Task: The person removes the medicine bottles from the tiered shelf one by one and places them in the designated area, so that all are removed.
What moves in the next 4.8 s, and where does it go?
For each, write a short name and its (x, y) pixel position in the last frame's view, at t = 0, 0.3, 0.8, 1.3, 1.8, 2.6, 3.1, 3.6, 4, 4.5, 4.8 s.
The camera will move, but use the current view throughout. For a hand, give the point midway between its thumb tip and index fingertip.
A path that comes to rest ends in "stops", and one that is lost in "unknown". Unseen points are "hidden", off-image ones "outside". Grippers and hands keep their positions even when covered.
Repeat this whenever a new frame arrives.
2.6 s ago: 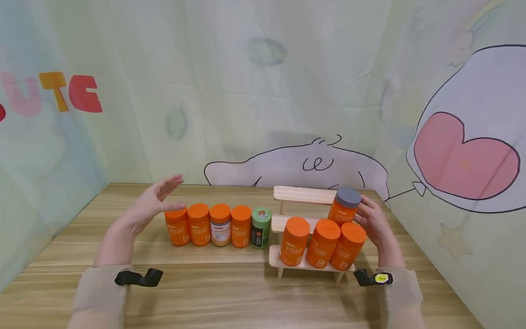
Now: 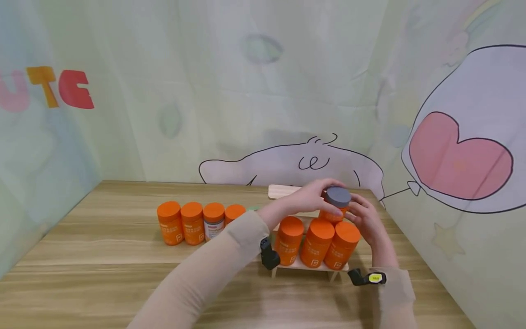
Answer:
orange bottle with gray cap: (334, 206) (326, 199) (294, 183) (257, 189) (248, 215) (249, 245) (250, 250) stops
left hand: (333, 199) (323, 188) (289, 171) (251, 177) (244, 204) (246, 237) (246, 242) (247, 239) (247, 232) (263, 211) (275, 212)

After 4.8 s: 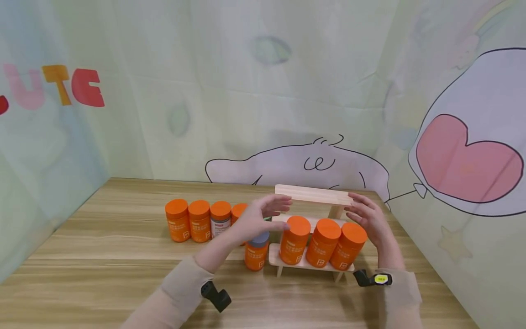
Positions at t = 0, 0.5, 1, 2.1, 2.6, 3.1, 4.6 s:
orange bottle with orange cap: (295, 240) (295, 240) (295, 240) (259, 207) (231, 207) (229, 228) (234, 244)
left hand: (282, 211) (291, 224) (291, 226) (250, 190) (224, 190) (225, 213) (230, 232)

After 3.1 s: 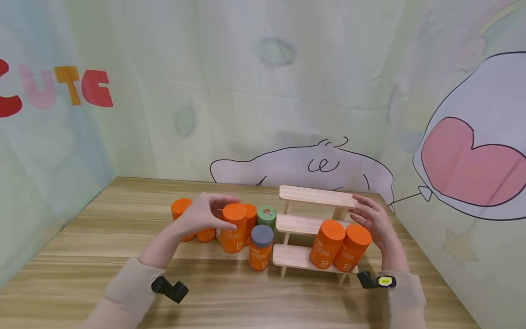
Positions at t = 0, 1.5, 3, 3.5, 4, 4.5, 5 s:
orange bottle with orange cap: (233, 228) (239, 243) stops
orange bottle with orange cap: (327, 244) (327, 244) (327, 244) (327, 244) (327, 244) (317, 235) (282, 210)
left hand: (230, 213) (234, 231) (303, 206) (323, 229) (323, 231) (312, 222) (276, 196)

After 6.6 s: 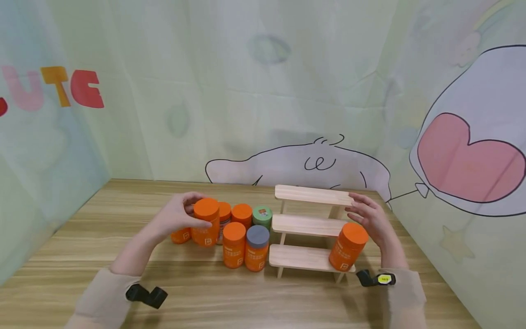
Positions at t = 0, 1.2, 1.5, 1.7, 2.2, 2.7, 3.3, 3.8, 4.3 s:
orange bottle with orange cap: (205, 222) (211, 238) (211, 242) stops
left hand: (203, 210) (205, 229) (206, 232) (206, 233) (204, 234) (217, 199) (291, 200) (326, 217) (345, 234)

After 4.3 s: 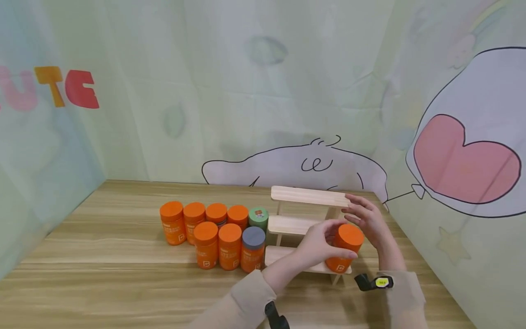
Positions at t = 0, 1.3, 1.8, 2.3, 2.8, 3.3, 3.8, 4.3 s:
orange bottle with orange cap: (344, 248) (311, 233) (266, 210) (211, 201) (177, 208) (178, 229) (180, 237) (184, 242)
left hand: (341, 235) (307, 219) (262, 197) (207, 188) (171, 193) (175, 215) (175, 227) (177, 234)

